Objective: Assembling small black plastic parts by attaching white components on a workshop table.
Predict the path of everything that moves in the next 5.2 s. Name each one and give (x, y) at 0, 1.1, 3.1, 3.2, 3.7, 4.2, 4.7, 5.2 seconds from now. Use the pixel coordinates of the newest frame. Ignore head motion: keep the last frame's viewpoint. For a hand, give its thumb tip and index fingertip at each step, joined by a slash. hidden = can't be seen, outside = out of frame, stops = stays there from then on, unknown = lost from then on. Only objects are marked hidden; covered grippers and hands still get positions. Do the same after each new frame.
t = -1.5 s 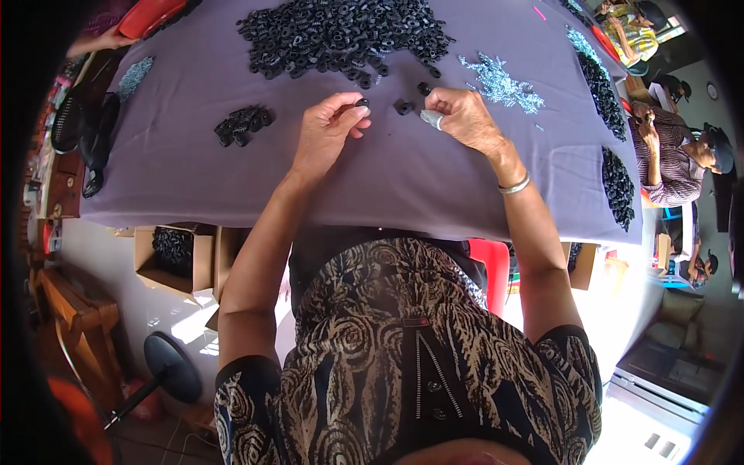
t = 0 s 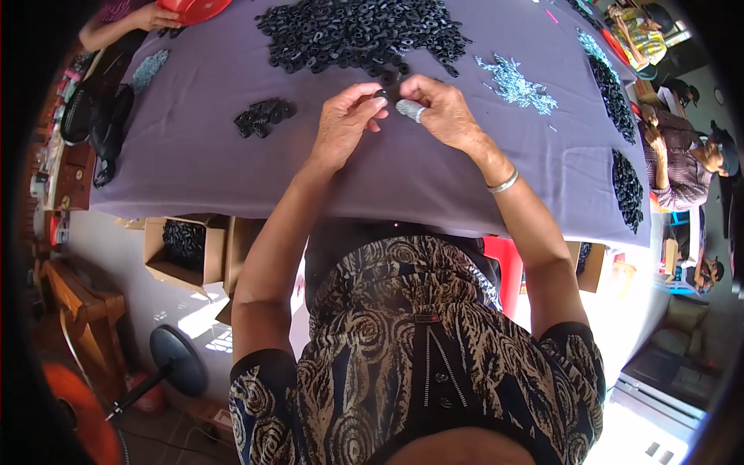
small black plastic part: (382, 94) (372, 94) (397, 107) (398, 107) (398, 108) (394, 107) (390, 107) (395, 99)
left hand: (381, 99)/(383, 90) (374, 99)/(376, 90) (394, 114)/(397, 103) (395, 115)/(399, 103) (396, 116)/(399, 105) (395, 116)/(398, 106) (392, 112)/(397, 102) (392, 106)/(397, 97)
right hand: (403, 107)/(406, 101) (447, 87)/(442, 79) (406, 101)/(403, 100) (407, 100)/(405, 99) (407, 103)/(405, 100) (404, 107)/(404, 99) (401, 104)/(398, 95) (411, 90)/(402, 86)

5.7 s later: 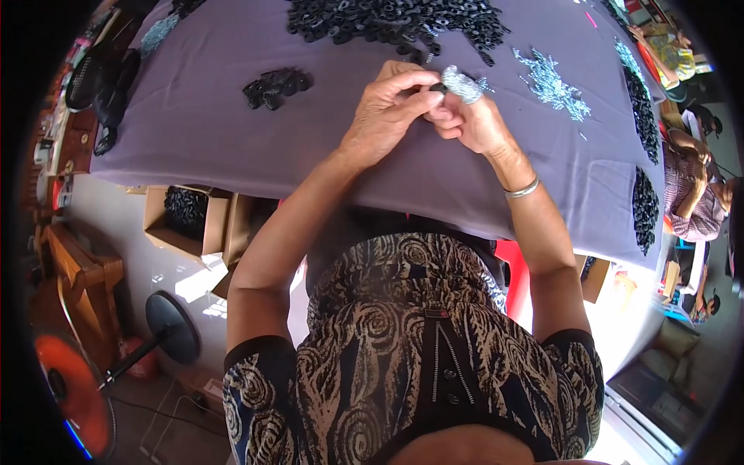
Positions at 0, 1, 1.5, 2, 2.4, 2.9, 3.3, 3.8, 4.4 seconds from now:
small black plastic part: (438, 88) (333, 56) hidden hidden hidden hidden hidden hidden hidden
small black plastic part: hidden (419, 85) (419, 85) (419, 85) (421, 87) (427, 79) (414, 83) (400, 67) (403, 75)
left hand: (435, 96)/(441, 82) (333, 60)/(335, 53) (306, 66)/(311, 61) (393, 74)/(386, 76) (377, 52)/(369, 97) (403, 80)/(399, 77) (414, 94)/(413, 76) (398, 74)/(400, 61) (403, 80)/(405, 70)
right hand: (453, 69)/(438, 104) (477, 57)/(473, 69) (481, 59)/(483, 53) (441, 82)/(436, 66) (422, 93)/(419, 72) (429, 84)/(428, 72) (421, 90)/(420, 78) (495, 57)/(491, 45) (476, 90)/(471, 85)

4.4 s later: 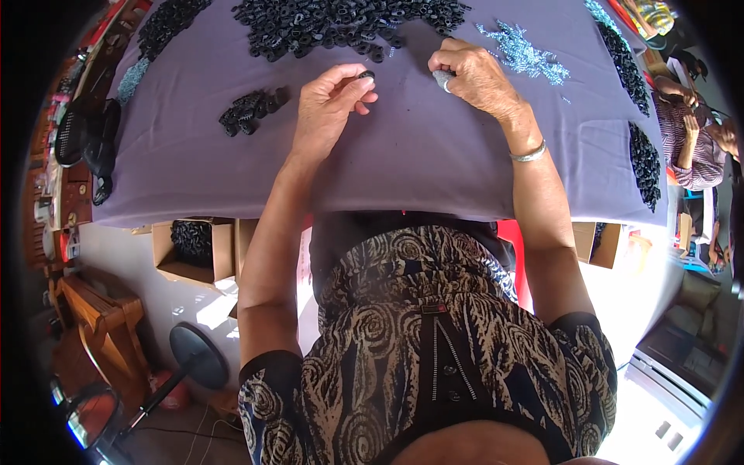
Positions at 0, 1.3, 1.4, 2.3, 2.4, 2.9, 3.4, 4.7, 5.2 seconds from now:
small black plastic part: (366, 76) (382, 83) (381, 83) (376, 79) (375, 79) (378, 80) (380, 82) (387, 91) (382, 92)
left hand: (367, 80)/(369, 69) (382, 89)/(384, 80) (381, 89)/(383, 80) unknown
right hand: (446, 74)/(440, 70) (394, 79)/(392, 73) (393, 80)/(389, 73) (450, 65)/(439, 56) (447, 66)/(438, 58) (411, 71)/(405, 62) (407, 77)/(400, 69) (397, 90)/(394, 86) (400, 87)/(396, 83)

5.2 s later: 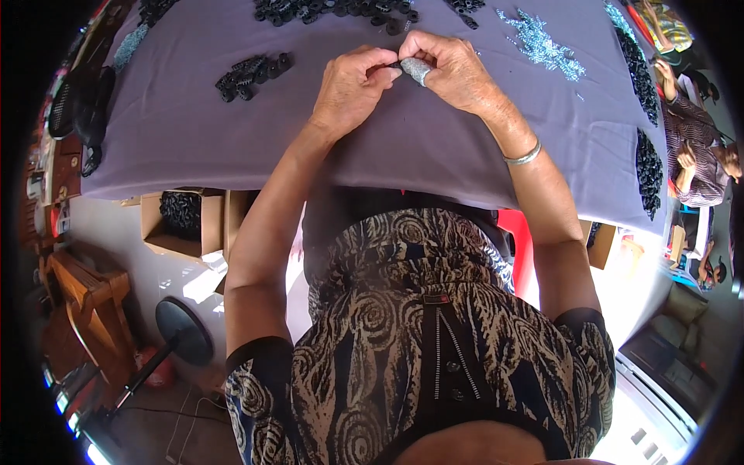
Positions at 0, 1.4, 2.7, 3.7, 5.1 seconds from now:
left hand: (395, 74)/(397, 62) (399, 72)/(402, 60) (398, 67)/(403, 56) (403, 67)/(407, 54) (408, 67)/(411, 51)
right hand: (414, 64)/(410, 59) (411, 62)/(407, 57) (414, 62)/(407, 53) (419, 60)/(414, 52) (425, 50)/(410, 84)

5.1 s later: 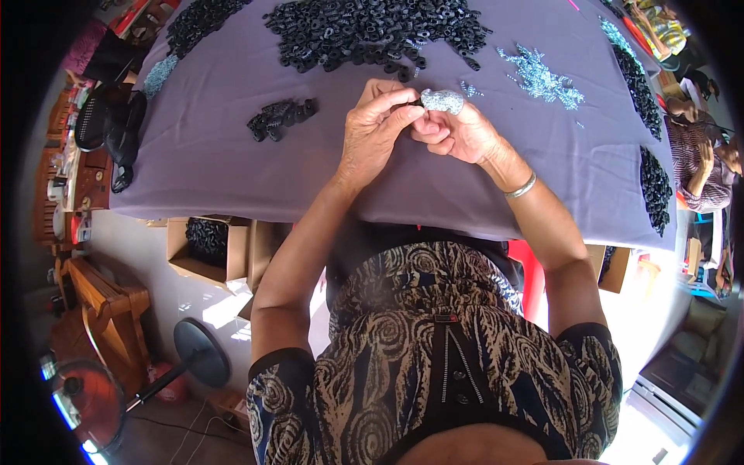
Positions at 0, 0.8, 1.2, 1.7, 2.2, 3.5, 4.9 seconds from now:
left hand: (417, 112)/(419, 97) (425, 119)/(425, 102) (422, 113)/(423, 97) (414, 110)/(417, 94) (411, 109)/(414, 95) (398, 109)/(406, 95) (425, 111)/(429, 94)
right hand: (431, 95)/(420, 127) (435, 99)/(438, 127) (438, 90)/(430, 124) (431, 89)/(420, 109) (421, 102)/(420, 93) (420, 104)/(414, 96) (437, 94)/(437, 117)

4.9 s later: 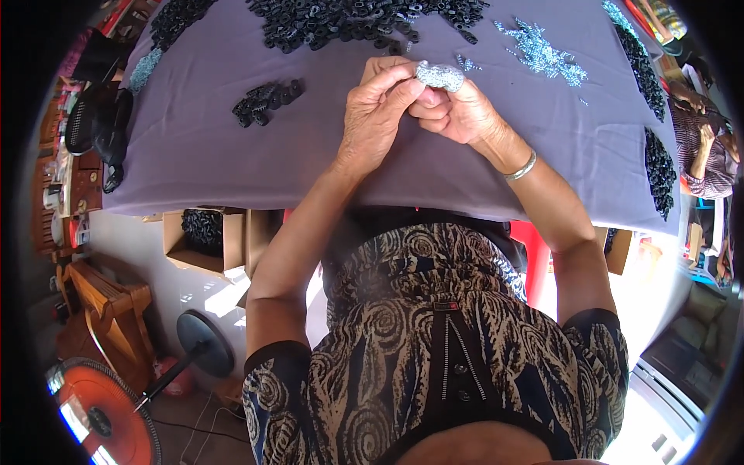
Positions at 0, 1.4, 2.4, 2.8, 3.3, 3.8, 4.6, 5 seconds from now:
small bunch of assembled black parts: (267, 101) (264, 99) (230, 158) (202, 226) hidden hidden hidden hidden
handful of loose black plastic parts: hidden hidden hidden hidden hidden hidden (413, 24) (360, 49)
left hand: (418, 86)/(422, 69) (276, 100)/(254, 85) (245, 147)/(238, 143) (210, 202)/(209, 204) (289, 99)/(289, 100) (359, 43)/(359, 71) (364, 49)/(360, 58) (334, 60)/(340, 46)
right hand: (431, 68)/(431, 92) (389, 93)/(405, 105) (386, 97)/(405, 104) (389, 96)/(404, 102) (392, 85)/(414, 119) (380, 110)/(417, 121) (424, 26)/(419, 11) (375, 49)/(361, 36)

